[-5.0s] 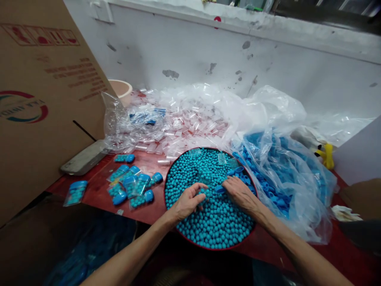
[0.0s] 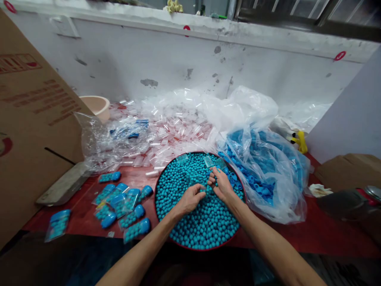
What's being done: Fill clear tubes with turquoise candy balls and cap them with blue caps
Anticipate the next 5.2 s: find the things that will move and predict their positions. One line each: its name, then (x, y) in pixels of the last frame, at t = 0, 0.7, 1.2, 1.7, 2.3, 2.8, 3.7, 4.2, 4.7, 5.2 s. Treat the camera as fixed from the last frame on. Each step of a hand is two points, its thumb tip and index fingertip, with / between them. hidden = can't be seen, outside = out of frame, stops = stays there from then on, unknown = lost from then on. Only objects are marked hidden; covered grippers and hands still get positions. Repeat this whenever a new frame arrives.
clear candy tube: (201, 191) (195, 195) (204, 190) (202, 189) (202, 196) (201, 199) (203, 206) (200, 208) (201, 208) (203, 207)
blue cap: hidden (225, 177) (211, 185) (207, 179) (204, 187) (203, 190) (200, 193) stops
left hand: (206, 194)/(207, 192) (197, 193)/(198, 190) (209, 188)/(210, 185) (208, 188)/(207, 185) (205, 191)/(205, 182) (203, 191)/(202, 183) (206, 196)/(203, 191) (204, 204)/(202, 187) stops
right hand: (212, 166)/(212, 170) (223, 181)/(222, 178) (215, 187)/(214, 188) (209, 182)/(205, 178) (209, 191)/(200, 184) (208, 192)/(204, 191) (199, 214)/(202, 193) (209, 195)/(207, 191) (200, 219)/(199, 188) (201, 222)/(201, 189)

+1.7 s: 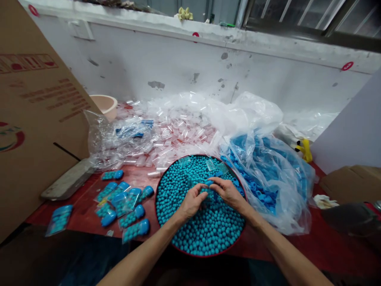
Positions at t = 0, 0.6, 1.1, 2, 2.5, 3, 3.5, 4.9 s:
clear candy tube: (204, 193) (203, 200) (202, 204) (204, 211) stops
blue cap: (210, 184) (205, 191) (204, 194) (202, 197) (203, 202) (200, 199) (202, 199) (204, 205)
left hand: (209, 193)/(209, 190) (206, 196)/(207, 186) (205, 195)/(204, 187) (208, 201)/(205, 195) (205, 209)/(204, 191) (205, 206)/(203, 192) (206, 207)/(203, 194) (205, 215)/(207, 197)
right hand: (211, 187)/(207, 182) (211, 196)/(202, 188) (210, 197)/(206, 196) (200, 219)/(203, 197) (210, 200)/(208, 195) (200, 224)/(201, 192) (201, 228)/(203, 194) (208, 207)/(202, 205)

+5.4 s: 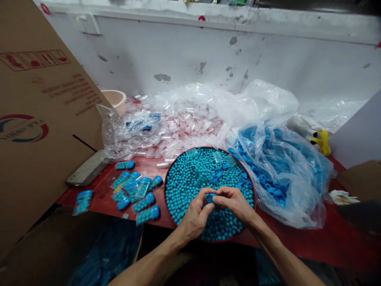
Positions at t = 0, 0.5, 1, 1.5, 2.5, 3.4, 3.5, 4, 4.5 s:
left hand: (213, 206)/(217, 196) (212, 199)/(212, 189) (213, 203)/(213, 195) (214, 209)/(215, 193) (214, 201)/(212, 194) (214, 208)/(213, 203) (213, 208)/(214, 203) (212, 208)/(214, 200) (212, 212)/(213, 197)
right hand: (214, 200)/(215, 201) (205, 226)/(210, 190) (208, 222)/(211, 195) (218, 200)/(213, 195) (209, 221)/(212, 192) (216, 204)/(209, 194) (216, 203)/(209, 196) (218, 202)/(213, 195) (216, 205)/(212, 199)

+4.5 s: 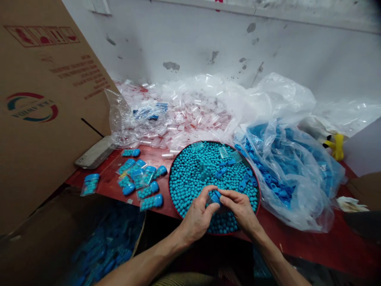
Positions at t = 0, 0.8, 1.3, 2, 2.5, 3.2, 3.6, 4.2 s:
clear candy tube: (213, 203) (213, 205) (217, 205) (212, 202) (158, 179) hidden hidden hidden
blue cap: (215, 196) (218, 200) (214, 191) (210, 189) (164, 174) hidden hidden hidden
clear candy tube: hidden hidden hidden hidden hidden hidden (205, 173) (210, 186)
left hand: (216, 205)/(218, 191) (218, 208)/(217, 196) (217, 198)/(218, 189) (213, 193)/(212, 186) (158, 185)/(156, 170) (150, 172)/(155, 164) (206, 178)/(205, 171) (210, 188)/(211, 186)
right hand: (221, 199)/(217, 192) (222, 200)/(217, 194) (210, 216)/(216, 186) (207, 214)/(216, 181) (217, 208)/(219, 190) (229, 190)/(225, 183) (213, 174)/(208, 168) (220, 191)/(216, 192)

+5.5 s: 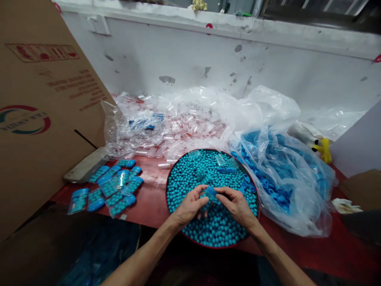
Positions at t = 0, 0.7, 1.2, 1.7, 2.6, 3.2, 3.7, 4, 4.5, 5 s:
clear candy tube: (205, 200) (205, 202) (207, 201) (207, 205) (149, 181) stops
blue cap: (211, 191) (208, 195) (209, 194) (206, 193) (148, 174) stops
clear candy tube: hidden hidden hidden hidden (204, 182) (205, 189) (208, 194) (209, 195) (209, 194) (212, 193)
blue cap: hidden hidden hidden hidden hidden (236, 190) (224, 189) (223, 184) (214, 186) (220, 185)
left hand: (211, 199)/(211, 190) (210, 199)/(211, 191) (211, 200)/(211, 187) (209, 199)/(210, 190) (202, 189)/(202, 177) (209, 192)/(211, 188) (210, 193)/(212, 188) (212, 194)/(213, 190) (214, 197)/(215, 191) (216, 196)/(216, 185)
right hand: (217, 196)/(211, 190) (217, 204)/(209, 199) (215, 198)/(215, 184) (201, 213)/(205, 190) (211, 184)/(208, 182) (242, 187)/(239, 189) (231, 191)/(224, 186) (226, 187)/(221, 182) (221, 189)/(217, 187) (225, 189)/(220, 186)

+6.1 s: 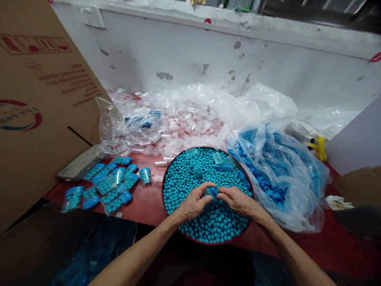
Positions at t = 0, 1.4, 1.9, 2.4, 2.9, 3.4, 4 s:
clear candy tube: (208, 195) hidden hidden (207, 204) (208, 194) (207, 200) (200, 200)
blue cap: (214, 193) (212, 200) (210, 199) (208, 198) (215, 191) (207, 189) (197, 187)
left hand: (212, 198)/(217, 188) (218, 217)/(219, 194) unknown

